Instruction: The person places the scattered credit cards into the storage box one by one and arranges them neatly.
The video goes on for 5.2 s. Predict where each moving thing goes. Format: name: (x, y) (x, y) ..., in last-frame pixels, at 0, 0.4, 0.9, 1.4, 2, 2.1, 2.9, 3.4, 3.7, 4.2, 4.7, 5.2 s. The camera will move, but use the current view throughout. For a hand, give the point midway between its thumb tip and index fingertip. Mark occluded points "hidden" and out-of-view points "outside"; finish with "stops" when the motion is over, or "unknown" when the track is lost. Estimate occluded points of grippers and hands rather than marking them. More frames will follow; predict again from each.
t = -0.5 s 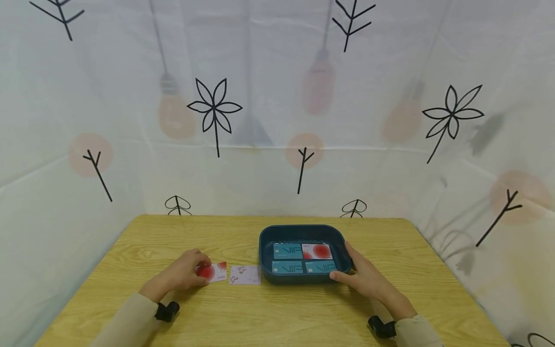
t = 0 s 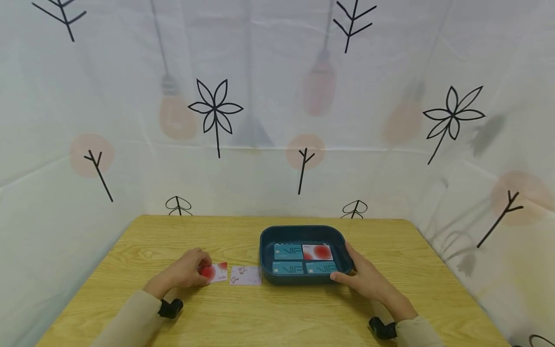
red and white card: (212, 272) (214, 272) (214, 271) (215, 270) (216, 268) (216, 267) (217, 264) (221, 260) (224, 258) (229, 250) (240, 245) (255, 243)
left hand: (217, 275) (218, 275) (218, 274) (220, 273) (222, 271) (222, 271) (223, 268) (227, 263) (230, 261) (235, 253) (247, 248) (262, 246)

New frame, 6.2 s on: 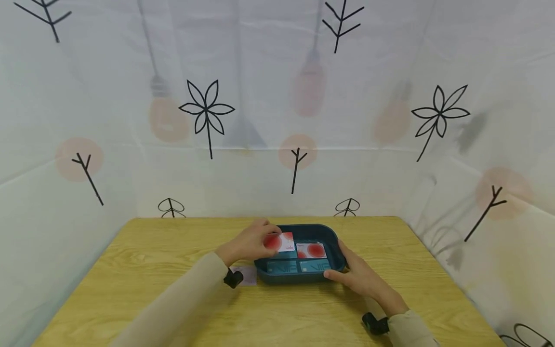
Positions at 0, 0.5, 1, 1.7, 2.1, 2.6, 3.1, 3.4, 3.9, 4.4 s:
red and white card: (279, 242) (291, 240) (302, 239) (311, 240) (315, 243) (313, 248) stops
left hand: (287, 245) (299, 242) (310, 241) (320, 241) (323, 246) (321, 251) (320, 253) (319, 254) (318, 254) (318, 249)

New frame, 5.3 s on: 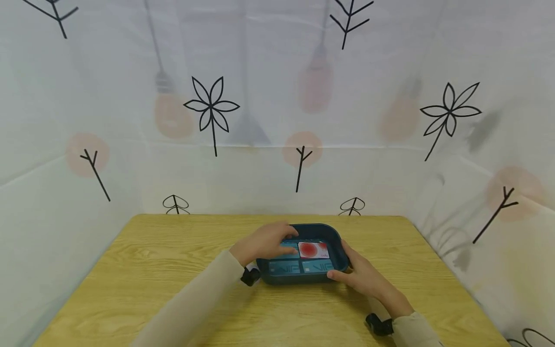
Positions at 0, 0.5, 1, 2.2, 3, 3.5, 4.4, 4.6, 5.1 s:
left hand: (305, 245) (296, 251) (284, 256) (256, 268) (250, 277) (249, 278) (245, 282) stops

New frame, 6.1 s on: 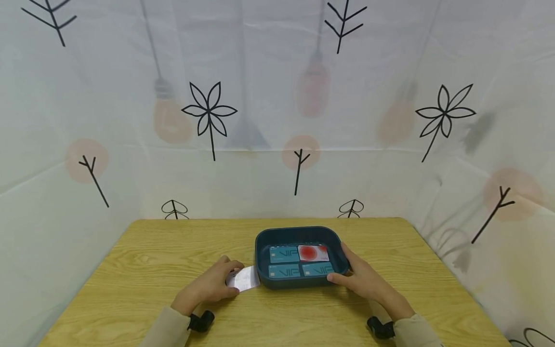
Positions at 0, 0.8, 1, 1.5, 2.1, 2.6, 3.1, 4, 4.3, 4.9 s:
pale lilac floral card: (243, 280) (243, 280) (242, 280) (237, 274) (233, 267) (234, 257) (248, 251) (273, 246) (279, 248) (284, 250)
left hand: (249, 282) (249, 283) (247, 283) (241, 277) (237, 269) (237, 259) (252, 255) (278, 249) (285, 250) (291, 251)

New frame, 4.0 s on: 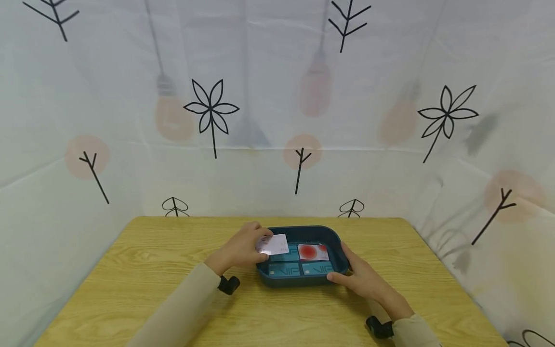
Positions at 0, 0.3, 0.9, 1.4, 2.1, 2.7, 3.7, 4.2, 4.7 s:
pale lilac floral card: (273, 245) (280, 246) (284, 248) stops
left hand: (278, 248) (285, 248) (291, 250) (292, 253) (291, 254) (291, 256) (291, 256) (291, 255) (287, 253)

